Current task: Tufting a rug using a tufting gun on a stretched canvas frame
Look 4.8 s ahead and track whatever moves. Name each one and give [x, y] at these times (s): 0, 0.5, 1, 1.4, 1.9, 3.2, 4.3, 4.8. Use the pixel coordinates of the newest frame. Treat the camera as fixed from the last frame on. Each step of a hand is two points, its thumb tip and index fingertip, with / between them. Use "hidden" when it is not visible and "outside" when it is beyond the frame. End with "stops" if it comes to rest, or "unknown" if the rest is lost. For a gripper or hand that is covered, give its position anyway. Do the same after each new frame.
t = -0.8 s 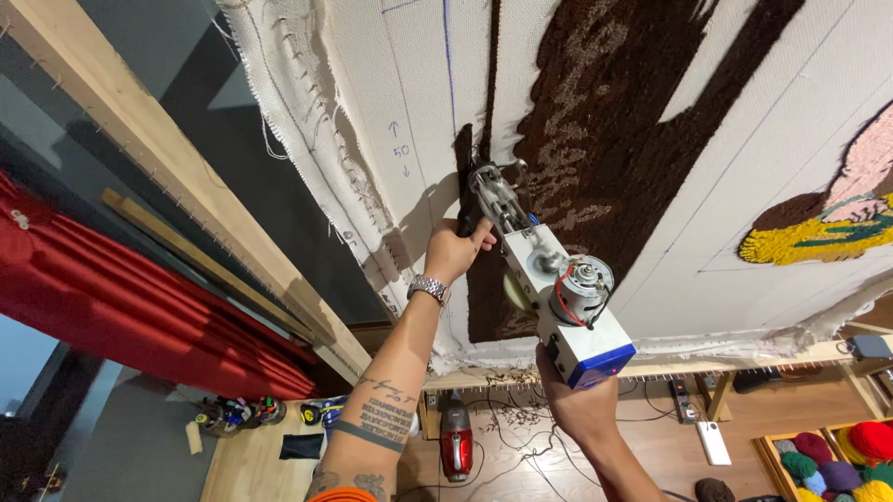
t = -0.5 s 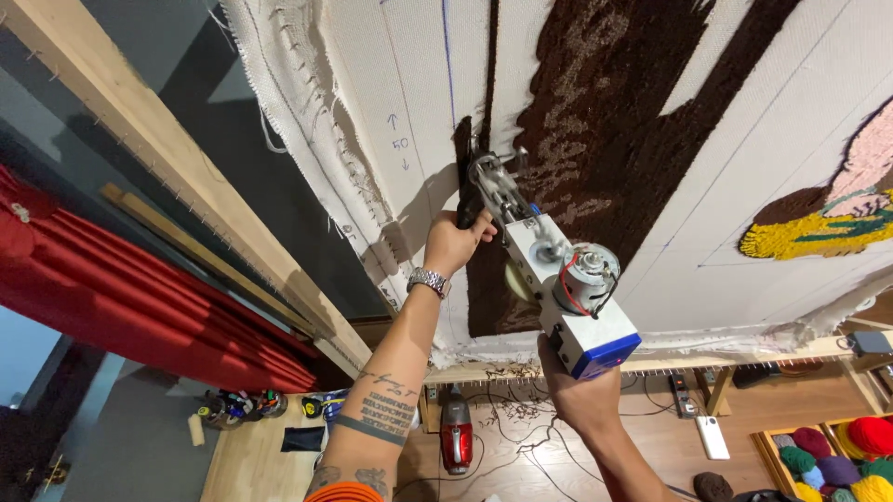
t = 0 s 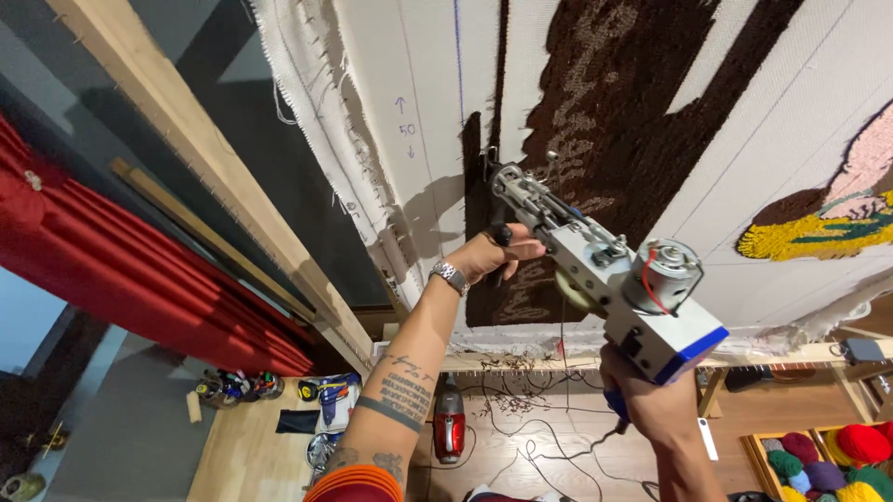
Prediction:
white and blue tufting gun: [610, 278] [641, 296] [623, 294] [624, 289] [598, 277] [548, 270] [542, 275] [530, 268]
left hand: [538, 253]/[532, 232] [563, 266]/[565, 273] [544, 267]/[525, 290] [556, 273]/[547, 282] [545, 261]/[538, 260] [471, 224]/[477, 227] [491, 225]/[478, 247] [472, 213]/[447, 216]
right hand: [604, 353]/[615, 341] [640, 369]/[645, 357] [628, 368]/[630, 362] [625, 362]/[626, 354] [598, 352]/[599, 347] [534, 330]/[549, 301] [520, 340]/[536, 318] [508, 337]/[531, 304]

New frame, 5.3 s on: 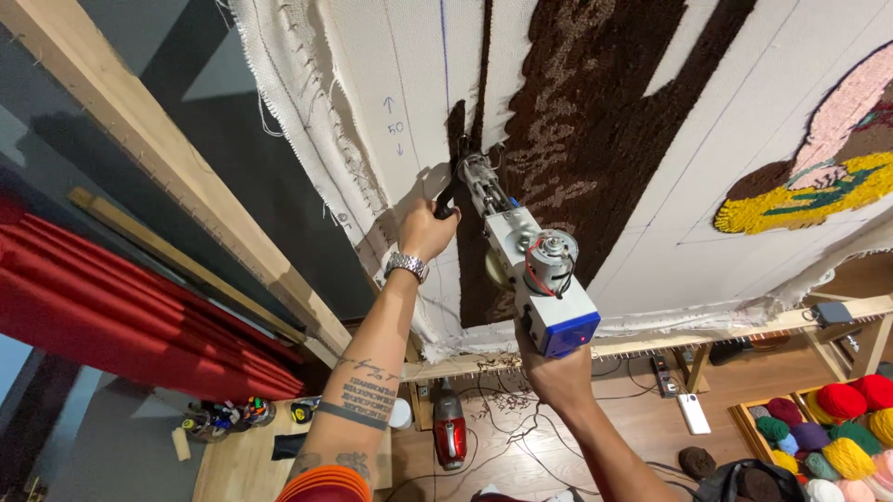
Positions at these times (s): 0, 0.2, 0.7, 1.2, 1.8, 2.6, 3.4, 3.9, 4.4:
white and blue tufting gun: [529, 255] [534, 253] [537, 248] [539, 245] [542, 237] [545, 226] [545, 219] [542, 213] [590, 224]
left hand: [457, 215]/[445, 227] [457, 211]/[439, 219] [456, 199]/[437, 210] [456, 191]/[438, 204] [454, 183]/[439, 202] [453, 175]/[433, 200] [449, 166]/[429, 177] [448, 156]/[427, 170] [523, 203]/[525, 200]
right hand: [505, 322]/[519, 310] [506, 319]/[522, 308] [521, 315]/[536, 288] [520, 312]/[538, 281] [522, 309]/[540, 279] [522, 305]/[543, 270] [521, 296]/[535, 279] [518, 293]/[532, 281] [584, 309]/[598, 301]

